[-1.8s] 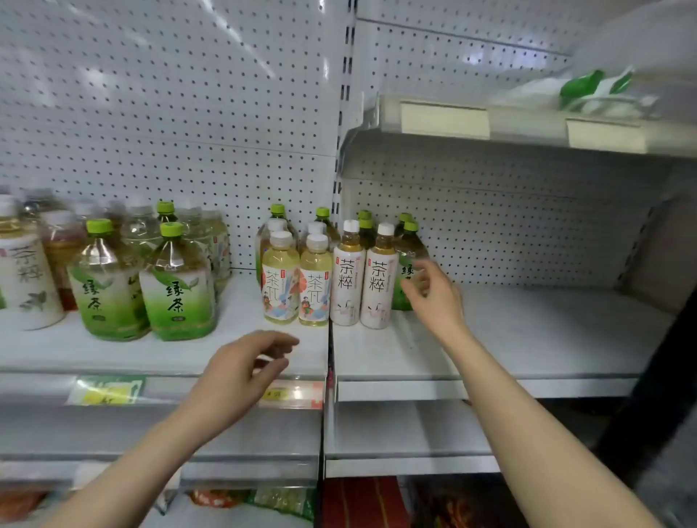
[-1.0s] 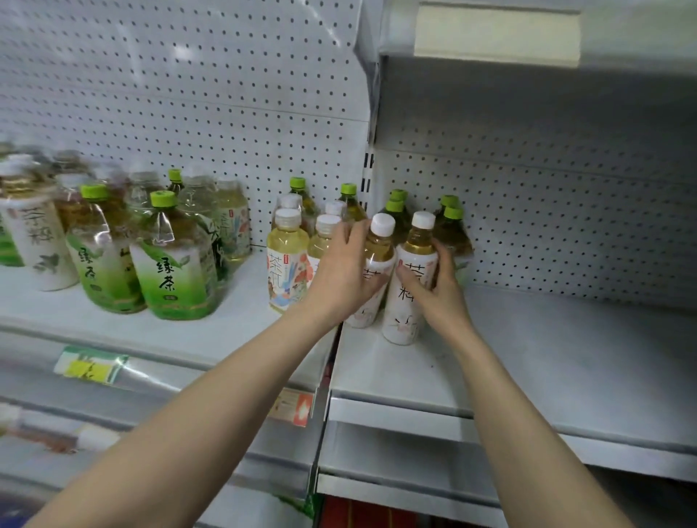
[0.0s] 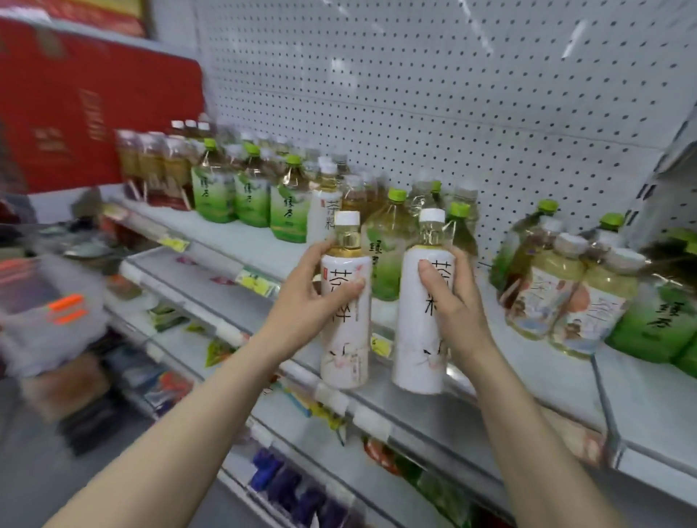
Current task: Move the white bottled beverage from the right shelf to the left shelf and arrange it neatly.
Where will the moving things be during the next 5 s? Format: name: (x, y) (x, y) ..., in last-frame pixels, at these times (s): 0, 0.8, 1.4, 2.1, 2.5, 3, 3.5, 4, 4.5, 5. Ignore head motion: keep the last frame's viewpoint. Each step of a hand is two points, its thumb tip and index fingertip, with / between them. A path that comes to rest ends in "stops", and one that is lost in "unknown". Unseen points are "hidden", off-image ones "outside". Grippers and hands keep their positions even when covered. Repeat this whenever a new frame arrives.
white-label tea bottle: (345, 307) (180, 218) (176, 184) (174, 178) (170, 180) (172, 180) (166, 179) (165, 180) (168, 181) (172, 183)
white-label tea bottle: (425, 307) (230, 206) (207, 176) (190, 170) (186, 171) (186, 171) (186, 171) (231, 180) (230, 177) (185, 162)
large green tea bottle: (253, 191) (253, 191) (253, 191) (253, 191) (253, 191) (219, 183) (149, 152) (96, 111) stops
left hand: (362, 279)/(342, 238) (180, 195)/(174, 174) (171, 162)/(174, 146) (167, 160)/(169, 138) (161, 162)/(167, 141) (165, 164)/(167, 141) (157, 161)/(163, 141) (154, 161)/(165, 144) (155, 160)/(170, 145) (161, 164)/(172, 146)
right hand: (423, 264)/(431, 245) (231, 180)/(252, 170) (207, 171)/(237, 159) (198, 170)/(225, 156) (233, 167)/(263, 148) (227, 182)/(258, 169) (215, 162)/(237, 137) (238, 167)/(259, 163) (236, 164)/(258, 160) (229, 121)/(251, 127)

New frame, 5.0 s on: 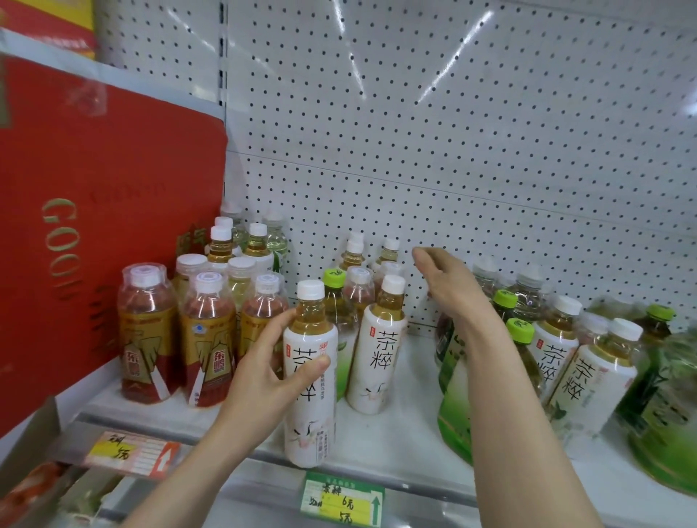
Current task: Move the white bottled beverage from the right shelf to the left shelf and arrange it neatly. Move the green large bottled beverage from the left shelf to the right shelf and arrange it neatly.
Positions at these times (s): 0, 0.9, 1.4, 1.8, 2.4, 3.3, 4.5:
white-label tea bottle: (309, 379) (319, 384) (319, 383) (316, 380) (320, 382) (401, 235) (361, 301)
white-label tea bottle: (378, 348) (384, 351) (385, 309) (392, 312) stops
large green tea bottle: (479, 403) (479, 403) (479, 403) (479, 403) (479, 403) (479, 403) (497, 437)
large green tea bottle: (340, 332) (340, 332) (340, 332) (340, 332) (340, 332) (328, 352) (328, 367)
amber energy drink bottle: (358, 296) (358, 296) (358, 296) (360, 317) (403, 384) (400, 379) (400, 379)
left hand: (327, 362)/(305, 306) (335, 367)/(319, 309) (338, 368)/(320, 309) (333, 364)/(318, 309) (339, 370)/(320, 310) (346, 298)/(341, 285) (347, 387)/(314, 310)
right hand: (407, 250)/(411, 249) (367, 287)/(385, 266) (382, 261)/(396, 254) (350, 273)/(358, 266) (397, 324)/(407, 306) (428, 165)/(433, 179) (480, 373)/(539, 352)

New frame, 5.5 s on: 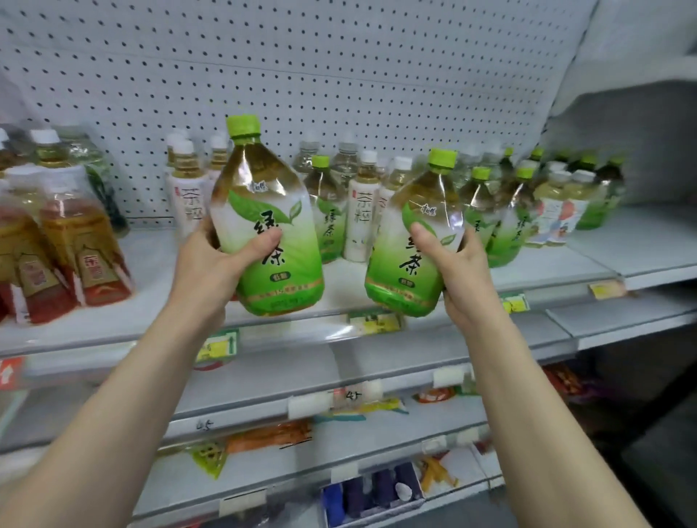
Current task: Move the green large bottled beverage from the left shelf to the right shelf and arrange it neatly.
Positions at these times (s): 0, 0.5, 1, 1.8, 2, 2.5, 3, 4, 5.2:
large green tea bottle: (416, 242) (654, 280) outside (647, 212) (632, 210) (627, 207) (648, 202) (649, 196) (649, 196)
large green tea bottle: (267, 226) (535, 265) (611, 232) (619, 213) (629, 218) (632, 218) (625, 207) (617, 197) (617, 197)
large green tea bottle: (476, 207) (476, 207) (476, 207) (476, 207) (476, 207) (476, 207) (476, 207) (476, 207) (473, 225)
yellow tea bottle with illustrated label: (547, 209) (547, 209) (547, 209) (547, 209) (547, 209) (547, 209) (547, 209) (554, 211) (577, 212)
yellow tea bottle with illustrated label: (573, 207) (573, 207) (573, 207) (573, 207) (573, 207) (573, 207) (573, 207) (592, 206) (591, 193)
left hand: (281, 237)/(256, 213) (572, 282)/(517, 250) (642, 241)/(590, 219) (647, 220)/(602, 204) (657, 225)/(609, 210) (654, 224)/(613, 209) (619, 227)/(624, 181) (571, 210)/(549, 186) (506, 218)/(472, 183)
right hand: (413, 226)/(437, 214) (682, 266)/(666, 255) outside (649, 208)/(662, 193) (640, 209)/(642, 189) (636, 208)/(638, 179) (655, 193)/(656, 167) (607, 185)/(615, 155) (522, 213)/(510, 184)

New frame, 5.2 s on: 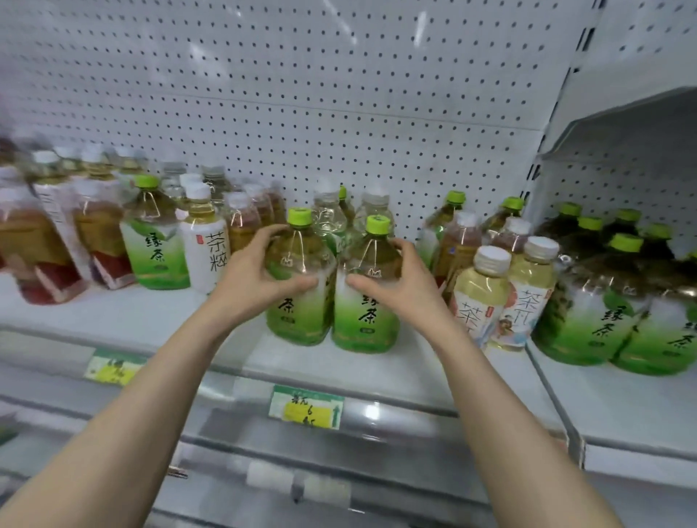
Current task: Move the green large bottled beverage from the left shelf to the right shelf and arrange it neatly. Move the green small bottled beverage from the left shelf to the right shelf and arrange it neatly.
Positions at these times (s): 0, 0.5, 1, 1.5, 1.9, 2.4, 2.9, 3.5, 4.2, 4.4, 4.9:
large green tea bottle: (300, 283) (301, 289) (517, 332) (672, 364) (693, 362) (662, 345) (644, 330) stops
large green tea bottle: (368, 290) (387, 302) (633, 349) outside outside outside outside outside stops
clear sports drink bottle with green label: (328, 218) (328, 218) (328, 218) (328, 218) (328, 218) (328, 218) (328, 218) (325, 248) (262, 272) (244, 279) (243, 278)
clear sports drink bottle with green label: (372, 209) (372, 209) (372, 209) (372, 209) (372, 209) (372, 209) (372, 209) (372, 209) (318, 270) (301, 275) (303, 266)
large green tea bottle: (344, 205) (344, 205) (344, 205) (344, 205) (344, 205) (344, 205) (344, 205) (344, 205) (344, 205) (344, 205) (343, 239)
left hand: (318, 283)/(292, 227) (318, 300)/(298, 229) (531, 349)/(489, 244) outside/(633, 278) outside/(659, 284) outside/(637, 276) (613, 352)/(607, 294) (342, 245)/(302, 201) (282, 268)/(247, 214) (266, 275)/(226, 216) (264, 278)/(224, 217)
right hand: (343, 280)/(386, 238) (363, 295)/(411, 243) (624, 340)/(642, 259) outside outside outside outside (390, 236)/(409, 197) (308, 250)/(339, 220) (291, 253)/(314, 225) (327, 207)/(335, 213)

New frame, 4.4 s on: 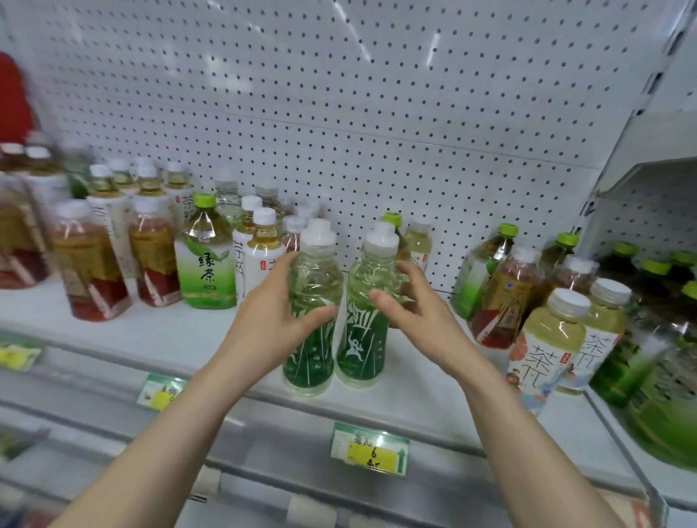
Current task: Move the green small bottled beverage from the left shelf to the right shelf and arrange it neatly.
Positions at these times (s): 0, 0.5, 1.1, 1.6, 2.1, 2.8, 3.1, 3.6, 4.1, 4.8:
yellow tea bottle with illustrated label: (548, 354) (548, 354) (548, 354) (548, 354) (523, 353) (434, 357) (404, 355) (396, 360) (428, 344) (404, 280)
yellow tea bottle with illustrated label: (595, 335) (595, 335) (595, 335) (595, 335) (595, 335) (560, 337) (443, 309) (392, 260) (389, 265) (389, 265)
large green tea bottle: (394, 237) (396, 268) (442, 348) (685, 421) (653, 395) (643, 383) stops
left hand: (340, 309)/(297, 245) (339, 312)/(297, 247) (328, 317)/(306, 260) (546, 366)/(533, 300) (561, 367)/(541, 306) (477, 368)/(457, 300) (445, 372)/(429, 303) (447, 373)/(424, 291) (465, 351)/(433, 287) (369, 318)/(372, 270)
right hand: (372, 290)/(383, 258) (381, 235)/(386, 240) (460, 279)/(483, 269) outside (652, 318)/(652, 321) (561, 290)/(562, 283) (436, 258)/(443, 253) (385, 230)/(387, 221) (456, 296)/(456, 279) (422, 245)/(421, 225)

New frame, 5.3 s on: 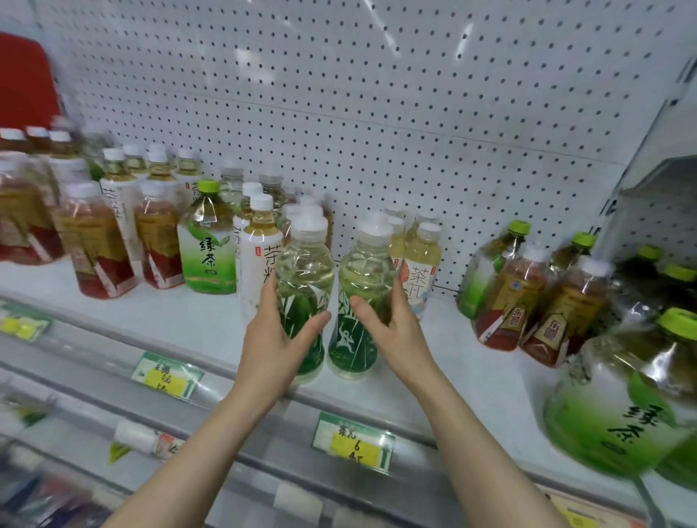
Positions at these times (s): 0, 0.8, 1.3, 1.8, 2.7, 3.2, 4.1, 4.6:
clear sports drink bottle with green label: (303, 296) (91, 354) outside outside outside outside (51, 194) (67, 157)
clear sports drink bottle with green label: (363, 299) (190, 318) outside outside (61, 161) (36, 145) (36, 145) hidden
left hand: (334, 312)/(289, 266) (105, 352)/(92, 317) outside outside outside outside outside outside
right hand: (345, 299)/(366, 265) (170, 281)/(235, 243) outside outside (65, 161)/(104, 150) (61, 142)/(101, 132) (34, 155)/(60, 156) (42, 146)/(75, 150)

